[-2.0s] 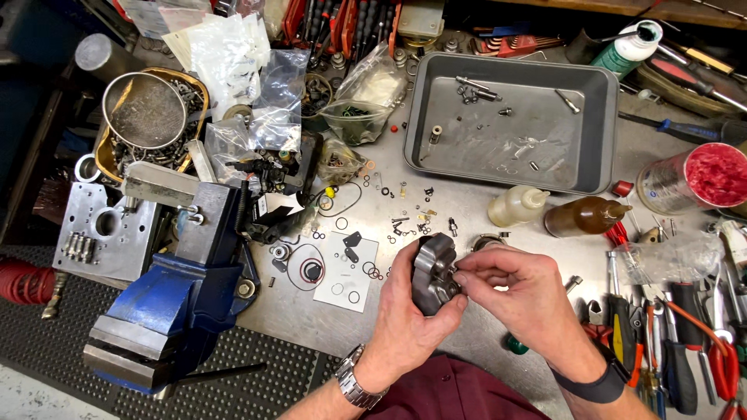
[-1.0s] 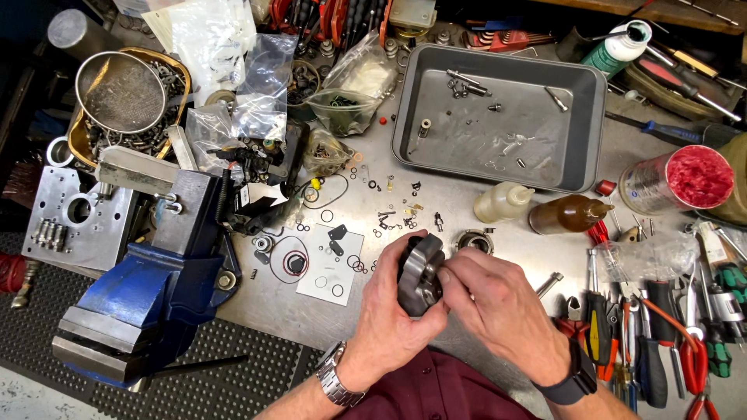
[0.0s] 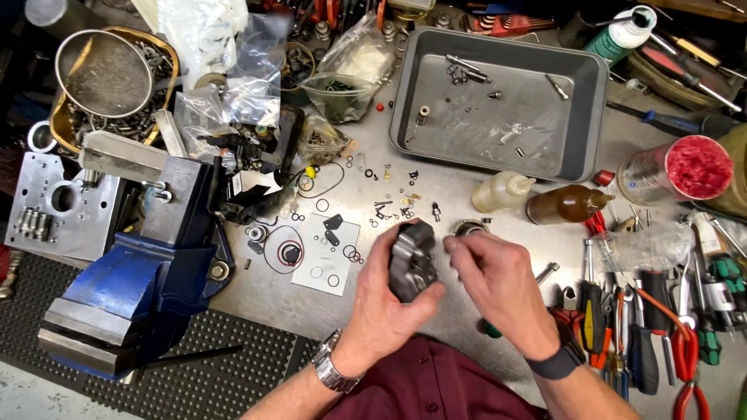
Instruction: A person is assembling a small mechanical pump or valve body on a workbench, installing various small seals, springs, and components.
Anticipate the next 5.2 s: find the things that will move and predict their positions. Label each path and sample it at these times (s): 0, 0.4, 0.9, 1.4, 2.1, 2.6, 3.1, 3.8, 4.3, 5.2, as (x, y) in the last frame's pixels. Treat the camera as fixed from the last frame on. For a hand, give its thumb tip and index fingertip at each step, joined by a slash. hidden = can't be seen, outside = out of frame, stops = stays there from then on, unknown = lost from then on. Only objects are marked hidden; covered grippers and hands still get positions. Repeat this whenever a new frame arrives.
gray metal pump housing: (411, 261) (380, 251) (408, 263) (423, 267) (425, 270) (430, 267) (480, 307) (520, 319) (504, 330) (506, 315)
left hand: (437, 288)/(408, 229) (407, 273)/(379, 231) (432, 296)/(405, 238) (445, 292)/(416, 227) (453, 295)/(419, 233) (451, 305)/(441, 258) (501, 364)/(497, 310) (547, 354)/(520, 271) (523, 357)/(511, 283) (522, 340)/(517, 268)
right hand: (449, 256)/(449, 264) (436, 276)/(436, 269) (428, 272)/(426, 266) (445, 281)/(447, 273) (440, 285)/(452, 275) (544, 365)/(555, 393) outside (553, 353)/(549, 347) (519, 358)/(521, 355) (523, 336)/(534, 330)

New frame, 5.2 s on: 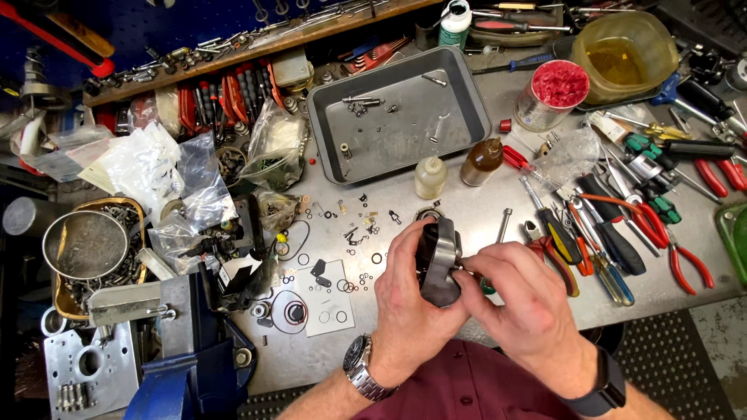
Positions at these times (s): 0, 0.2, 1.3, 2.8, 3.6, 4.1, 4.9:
gray metal pump housing: (440, 261) (442, 256) (425, 247) (364, 234) stops
green-handled nut driver: (498, 245) (498, 245) (498, 245) (434, 270) (437, 268) stops
left hand: (462, 274)/(428, 225) (467, 270)/(431, 221) (446, 276)/(445, 240) (393, 243)/(363, 217) (400, 244)/(366, 218) stops

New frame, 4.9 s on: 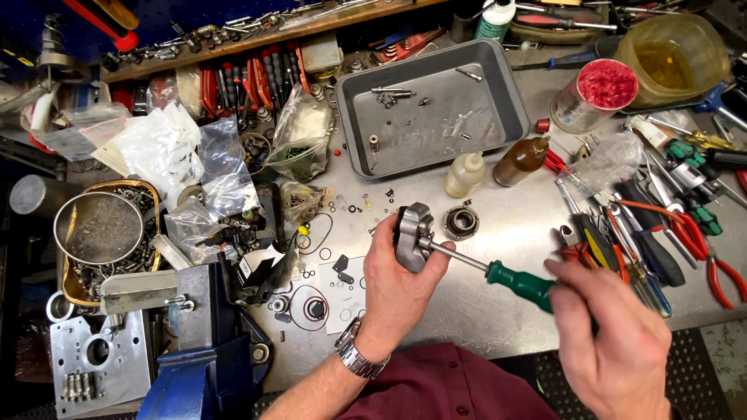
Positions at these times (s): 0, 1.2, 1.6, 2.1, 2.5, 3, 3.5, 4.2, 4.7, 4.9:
gray metal pump housing: (413, 237) (407, 239) (406, 239) (405, 237) (406, 216) (409, 209) (410, 214) (411, 222) (409, 226) (415, 230)
green-handled nut driver: (502, 274) (495, 278) (496, 276) (496, 273) (499, 248) (505, 243) (498, 264) (501, 269) (498, 276) (497, 288)
left hand: (449, 247)/(410, 220) (439, 247)/(405, 223) (437, 246)/(402, 223) (436, 244)/(404, 219) (434, 227)/(404, 204) (442, 223)/(407, 191) (435, 233)/(409, 197) (446, 233)/(403, 200) (442, 237)/(401, 206) (445, 241)/(407, 209)
right hand: (548, 298)/(567, 254) (535, 300)/(551, 255) (527, 305)/(551, 252) (533, 292)/(548, 253) (532, 270)/(550, 226) (539, 263)/(561, 223) (529, 289)/(524, 287) (542, 292)/(549, 264) (525, 302)/(528, 282) (504, 314)/(522, 278)

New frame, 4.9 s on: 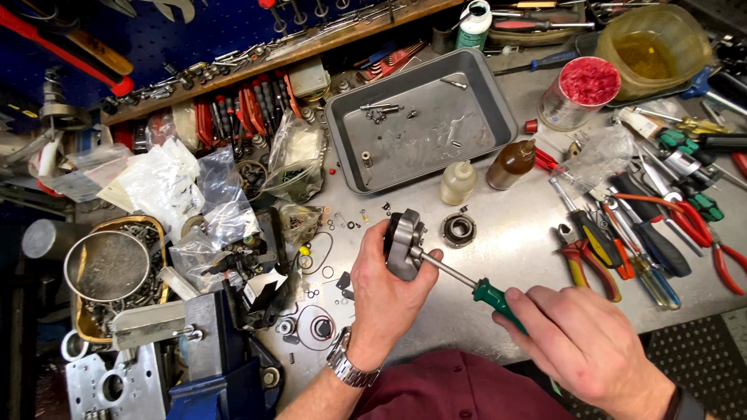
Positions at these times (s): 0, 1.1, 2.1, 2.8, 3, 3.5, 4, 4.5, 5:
gray metal pump housing: (404, 244) (391, 247) (397, 259) (398, 257) (407, 260) (405, 266) stops
green-handled nut driver: (489, 294) (512, 289) (495, 294) (495, 270) (501, 263) (500, 268) stops
left hand: (434, 252)/(395, 223) (419, 259)/(386, 231) (430, 274)/(402, 245) (428, 272)/(408, 240) (401, 259)/(404, 232) (396, 253)/(400, 235) (396, 255)/(395, 234) stops
right hand: (496, 321)/(511, 284) (519, 315)/(519, 277) (534, 321)/(505, 297) (542, 282)/(537, 256) (548, 276)/(543, 243) (537, 280)/(538, 245) (531, 289)/(537, 237) (541, 275)/(538, 228) (544, 268)/(542, 229)

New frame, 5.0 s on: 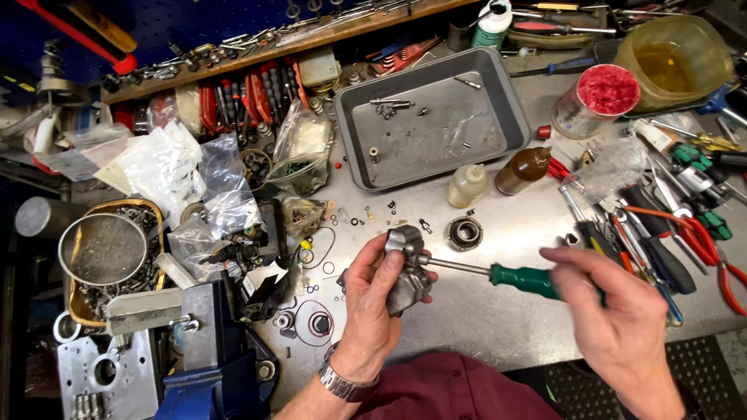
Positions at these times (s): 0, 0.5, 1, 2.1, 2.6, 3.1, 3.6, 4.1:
green-handled nut driver: (505, 275) (504, 277) (502, 278) (490, 280) stops
left hand: (397, 256)/(397, 238) (390, 250)/(403, 237) (389, 251)/(403, 239) (381, 251)/(400, 240) stops
right hand: (554, 279)/(554, 238) (550, 279)/(550, 238) (548, 284)/(540, 258) (539, 296)/(535, 253) (541, 297)/(541, 250) (542, 298)/(539, 266) (548, 290)/(542, 262) (531, 299)/(530, 271)

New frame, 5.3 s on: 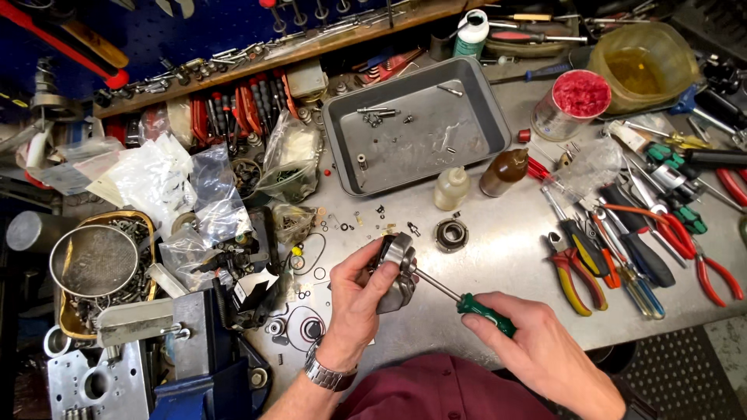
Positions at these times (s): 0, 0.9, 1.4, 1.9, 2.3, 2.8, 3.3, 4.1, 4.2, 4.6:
gray metal pump housing: (396, 272) (398, 265) (396, 271) (396, 272) (394, 267) (381, 262) (382, 270) (393, 271) (396, 270) (399, 266)
green-handled nut driver: (470, 304) (473, 308) (471, 301) (468, 303) (467, 300) (467, 296) (471, 298) (471, 294) stops
left hand: (398, 266)/(395, 236) (412, 261)/(399, 232) (403, 257)/(397, 241) (399, 259)/(396, 250) (402, 257)/(390, 242) (382, 250)/(385, 234) (368, 247)/(396, 246) (386, 247)/(402, 248) (390, 249)/(403, 249) (398, 253)/(401, 242)
right hand: (470, 318)/(470, 324) (472, 314)/(498, 349) (465, 316)/(476, 311) (460, 316)/(482, 303) (461, 314)/(487, 308) (462, 316)/(488, 314) (467, 315)/(494, 311) (465, 305)/(491, 289) (464, 311)/(487, 301) (463, 305)/(488, 304)

